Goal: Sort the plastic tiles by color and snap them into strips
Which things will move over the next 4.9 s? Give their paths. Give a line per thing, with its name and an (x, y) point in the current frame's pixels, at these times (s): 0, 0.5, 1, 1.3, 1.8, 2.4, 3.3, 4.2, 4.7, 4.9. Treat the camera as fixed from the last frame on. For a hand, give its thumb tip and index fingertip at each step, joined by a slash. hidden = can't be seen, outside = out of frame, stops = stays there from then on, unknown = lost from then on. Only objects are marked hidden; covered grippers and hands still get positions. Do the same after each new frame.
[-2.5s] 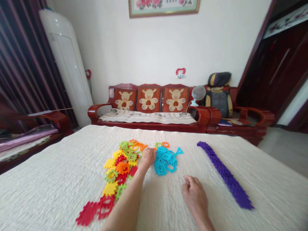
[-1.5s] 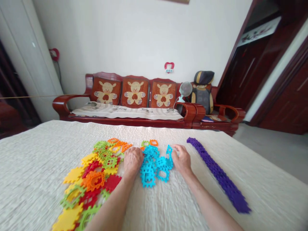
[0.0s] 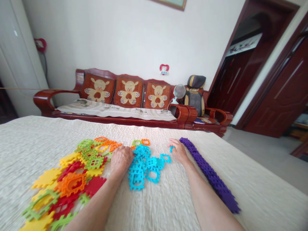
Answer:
blue triangular tile: (172, 149) (171, 147) (171, 144) (171, 144) (172, 140) (170, 141) (173, 140) stops
blue triangular tile: hidden hidden hidden hidden hidden hidden (145, 152) (165, 149) (165, 151) (164, 149)
left hand: (130, 150)/(129, 154) (130, 150)/(130, 154) (130, 150)/(129, 155) (130, 150)/(129, 155) (129, 150)/(130, 155) (129, 150)/(129, 155) (129, 149)/(132, 147) stops
right hand: (174, 149)/(168, 146) (174, 149)/(172, 141) (176, 145)/(172, 144) (170, 145)/(171, 143) (173, 144)/(171, 141) (171, 144)/(169, 141) (146, 153)/(142, 149) (168, 147)/(166, 146) (165, 145)/(165, 144) (166, 148)/(167, 144)

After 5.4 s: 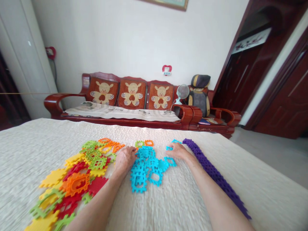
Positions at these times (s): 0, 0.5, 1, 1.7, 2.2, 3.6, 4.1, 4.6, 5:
blue triangular tile: (169, 148) (172, 140) stops
blue open frame tile: hidden hidden hidden hidden hidden (152, 151) (158, 146) (154, 144) (154, 144)
left hand: (132, 151)/(135, 150) (132, 151)/(136, 151) (132, 151)/(136, 151) (126, 147)/(130, 143) (124, 148)/(128, 143) (132, 150)/(135, 146) (132, 149)/(134, 145) (130, 148)/(131, 144) (129, 148)/(131, 143)
right hand: (168, 152)/(169, 148) (171, 142)/(173, 137) (173, 142)/(175, 139) (170, 140)/(170, 136) (138, 158)/(135, 150) (150, 156)/(146, 147) (158, 151)/(150, 145) (152, 166)/(144, 158) (152, 159)/(148, 160)

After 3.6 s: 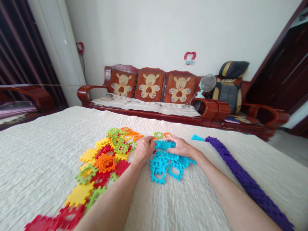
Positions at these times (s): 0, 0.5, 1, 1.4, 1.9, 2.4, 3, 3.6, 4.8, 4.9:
blue square window tile: (158, 173) (158, 173) (158, 173) (158, 173) (158, 173) (158, 173) (168, 148) (174, 143) hidden hidden
blue open frame tile: (172, 144) (178, 141) (174, 138) stops
left hand: (151, 141)/(154, 138) (151, 140)/(153, 137) (149, 139)/(150, 135) (148, 139)/(150, 135) (149, 139)/(150, 135) (147, 136)/(148, 133) (147, 137)/(149, 134) (154, 140)/(155, 136) (148, 138)/(150, 135) (147, 137)/(150, 135)
right hand: (169, 149)/(164, 140) (178, 146)/(169, 138) (171, 160)/(163, 150) (171, 153)/(167, 153) (176, 146)/(173, 147) (162, 171)/(156, 155) (174, 145)/(173, 143) (176, 141)/(175, 140) (191, 143)/(188, 142) (187, 141)/(184, 140)

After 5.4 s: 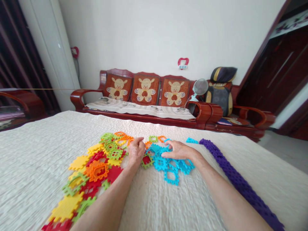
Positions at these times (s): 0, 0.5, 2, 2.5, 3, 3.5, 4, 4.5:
left hand: (141, 142)/(143, 139) (141, 143)/(144, 139) (144, 144)/(148, 140) (146, 145)/(147, 140) (147, 146)/(150, 140) (169, 167)/(173, 162) (164, 163)/(165, 157) (153, 166)/(151, 154)
right hand: (166, 156)/(164, 146) (166, 163)/(160, 149) (177, 157)/(177, 153) (190, 151)/(185, 151) (192, 151)/(186, 150) (197, 150)/(191, 151) (195, 151)/(190, 151) (193, 150)/(189, 150)

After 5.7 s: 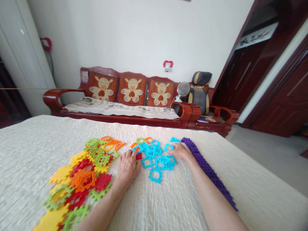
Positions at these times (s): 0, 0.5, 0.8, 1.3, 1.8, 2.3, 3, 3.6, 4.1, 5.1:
blue open frame tile: (155, 143) (155, 143) (155, 143) (155, 143) (155, 143) (155, 143) (155, 142) (169, 144) (170, 148) (177, 143)

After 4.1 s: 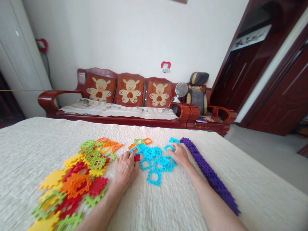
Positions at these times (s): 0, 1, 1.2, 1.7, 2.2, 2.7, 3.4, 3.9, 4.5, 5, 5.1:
blue open frame tile: (169, 148) (176, 144) stops
blue square lattice tile: (156, 152) (156, 152) (156, 152) (156, 152) (158, 149) (178, 145) stops
blue square cutout tile: (168, 162) (168, 162) (168, 162) (168, 162) (168, 162) (168, 162) (168, 162) (166, 161) (179, 152) (181, 155) (181, 155)
right hand: (170, 149)/(170, 145) (175, 145)/(180, 141) (175, 145)/(179, 142) (172, 144)/(173, 139) (159, 153)/(157, 145) (176, 145)/(181, 142) (175, 146)/(180, 143) (168, 165)/(160, 158) (182, 151)/(177, 146) (177, 155)/(182, 153) (178, 155)/(182, 153)

